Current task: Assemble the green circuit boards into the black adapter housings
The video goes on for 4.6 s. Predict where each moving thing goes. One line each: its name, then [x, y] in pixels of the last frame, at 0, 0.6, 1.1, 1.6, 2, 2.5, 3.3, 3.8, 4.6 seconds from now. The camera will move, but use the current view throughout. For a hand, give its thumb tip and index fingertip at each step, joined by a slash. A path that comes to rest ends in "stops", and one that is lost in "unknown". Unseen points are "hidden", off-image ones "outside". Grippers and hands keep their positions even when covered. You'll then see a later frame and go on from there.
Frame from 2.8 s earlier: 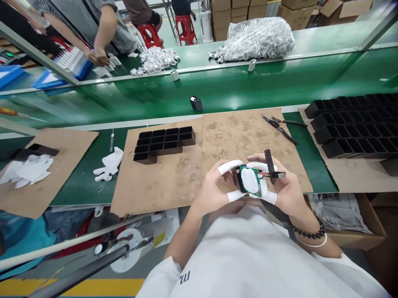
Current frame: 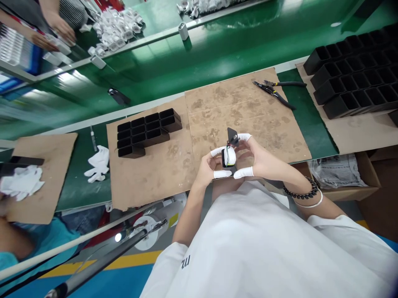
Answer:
black adapter housing: [228, 161] [236, 177] [230, 156] [234, 139] [239, 134] [239, 143] [231, 157] [228, 157] [233, 151]
green circuit board with white pad: [230, 156] [234, 172] [232, 153] [237, 135] [243, 129] hidden hidden hidden hidden
left hand: [231, 174]/[227, 149] [233, 199]/[236, 169] [238, 165]/[228, 145] [203, 157]/[196, 147] [190, 159]/[187, 153] [223, 159]/[215, 144] [237, 160]/[229, 150] [223, 154]/[229, 149] [199, 160]/[195, 152]
right hand: [231, 177]/[229, 142] [237, 160]/[238, 155] [238, 150]/[235, 149] [232, 146]/[230, 136] [237, 143]/[236, 133] [237, 149]/[234, 143] [235, 157]/[230, 152] [233, 159]/[228, 156] [232, 155]/[229, 152]

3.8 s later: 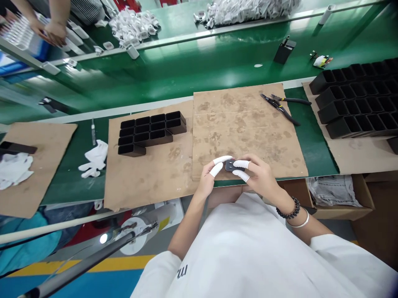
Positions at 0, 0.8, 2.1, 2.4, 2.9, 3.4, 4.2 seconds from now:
black adapter housing: [231, 166] [236, 161] [239, 181] [240, 185] [226, 173] [219, 176] [209, 178]
green circuit board with white pad: hidden hidden hidden hidden [228, 170] [219, 171] [203, 171]
left hand: [226, 163]/[232, 158] [202, 167]/[198, 158] [261, 201]/[229, 155] [256, 211]/[226, 157] [217, 157]/[236, 166] [207, 169]/[221, 166] [219, 185]/[218, 167]
right hand: [236, 169]/[231, 165] [236, 165]/[232, 162] [239, 164]/[234, 167] [250, 171]/[241, 158] [252, 174]/[245, 164] [281, 114]/[280, 100] [263, 103]/[261, 101]

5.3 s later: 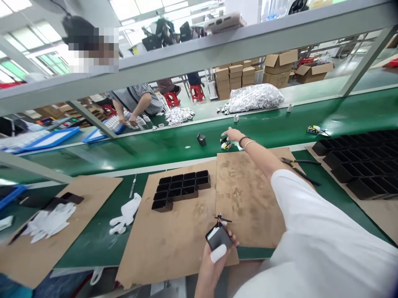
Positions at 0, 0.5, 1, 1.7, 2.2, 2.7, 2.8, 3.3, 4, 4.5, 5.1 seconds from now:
black adapter housing: [219, 239] [219, 239] [219, 238] [241, 245] [254, 248] [259, 254] [260, 251] [250, 231] [252, 240] [251, 248] [242, 240]
green circuit board with white pad: [213, 233] [214, 232] [213, 231] [237, 239] [254, 247] [259, 254] [262, 243] hidden hidden hidden hidden
green circuit board with white pad: [226, 145] [251, 161] stops
green circuit board with white pad: [314, 130] [314, 130] [300, 129] [270, 185] stops
black tweezers: hidden hidden hidden [328, 202] [361, 243] outside [329, 273] [313, 263] outside outside outside
left hand: [224, 244]/[224, 228] [221, 241]/[222, 228] [220, 236]/[223, 226] [258, 255]/[246, 233] [278, 261]/[251, 223] [284, 270]/[250, 223] [282, 269]/[251, 220] [234, 220]/[256, 221] [227, 226]/[259, 227] [234, 231]/[253, 236] [226, 228]/[240, 229]
right hand: [225, 140]/[225, 136] [261, 157]/[264, 153] [289, 133]/[293, 128] [314, 198]/[304, 191] [332, 231]/[332, 226] [315, 279]/[323, 279] [312, 253]/[313, 250] [294, 254]/[303, 252] [298, 283]/[310, 289] [294, 296]/outside [307, 294]/[294, 278]

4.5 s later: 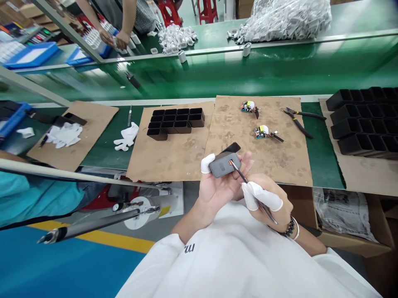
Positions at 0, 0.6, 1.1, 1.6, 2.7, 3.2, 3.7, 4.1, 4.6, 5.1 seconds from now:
black adapter housing: [225, 165] [219, 161] [216, 153] [225, 155] [209, 154] [204, 154] [197, 155] [191, 150] [197, 147] [213, 147]
green circuit board with white pad: hidden hidden [214, 154] [225, 155] [202, 153] [196, 150] [190, 152] [188, 149] [197, 140] hidden
black tweezers: [254, 193] [269, 201] [301, 152] [295, 151] stops
left hand: [213, 153]/[227, 156] [208, 151]/[219, 152] [230, 158]/[217, 145] [232, 167]/[226, 145] [215, 172]/[221, 144] [207, 168]/[211, 149] [200, 170]/[216, 147] [206, 173]/[216, 139] [216, 157]/[209, 137] [213, 146]/[223, 148]
right hand: [246, 190]/[243, 188] [256, 191]/[249, 180] [307, 149]/[298, 135] [255, 147]/[253, 139] [226, 162]/[222, 148] [220, 165]/[214, 146] [218, 166]/[210, 147] [217, 165]/[210, 144] [212, 163]/[212, 150] [226, 150]/[214, 158]

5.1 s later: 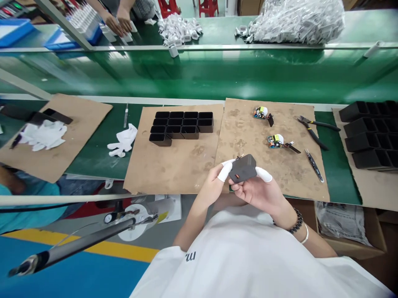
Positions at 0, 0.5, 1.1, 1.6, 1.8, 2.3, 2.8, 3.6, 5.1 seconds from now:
black adapter housing: [243, 169] [247, 163] [292, 71] [289, 74] stops
green circuit board with white pad: [275, 141] [275, 141] [275, 141] [275, 141] [275, 141] [274, 141] [282, 149] [292, 190] [282, 199]
black adapter housing: [190, 132] [190, 132] [190, 132] [190, 132] [188, 132] [235, 162] [237, 161] [261, 183] [262, 189]
left hand: [234, 162]/[240, 161] [233, 166]/[242, 162] [198, 150]/[197, 142] [187, 145]/[184, 134] [188, 139]/[190, 137] [240, 163]/[237, 162] [241, 170]/[230, 146] [269, 195]/[265, 165] [268, 200]/[273, 172]
right hand: [249, 167]/[233, 175] [251, 160]/[235, 168] [292, 80]/[292, 80] [289, 85]/[297, 87] [292, 117]/[298, 102] [272, 148]/[267, 137] [286, 159]/[289, 148] [287, 211]/[290, 173] [275, 217]/[281, 183]

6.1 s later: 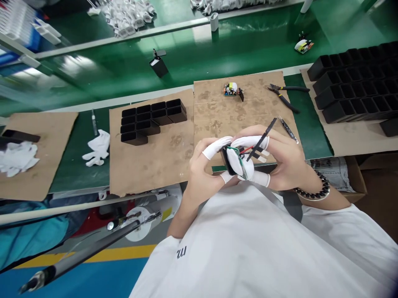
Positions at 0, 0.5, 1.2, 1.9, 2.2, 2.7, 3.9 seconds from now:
green circuit board with white pad: [236, 161] [234, 157] [228, 146] hidden hidden hidden hidden
black adapter housing: [228, 160] [229, 157] [226, 149] [222, 144] [223, 143] [222, 142] [227, 144]
left hand: [237, 166]/[232, 141] [242, 172]/[233, 142] [235, 156]/[224, 138] [225, 150]/[220, 138] [225, 147]/[220, 138] [200, 155]/[193, 148] [220, 138]/[223, 134]
right hand: [239, 171]/[232, 149] [237, 178]/[229, 136] [234, 138]/[231, 134] [225, 145]/[221, 142] [223, 146]/[219, 143] [225, 146]/[222, 141] [225, 149]/[220, 140]

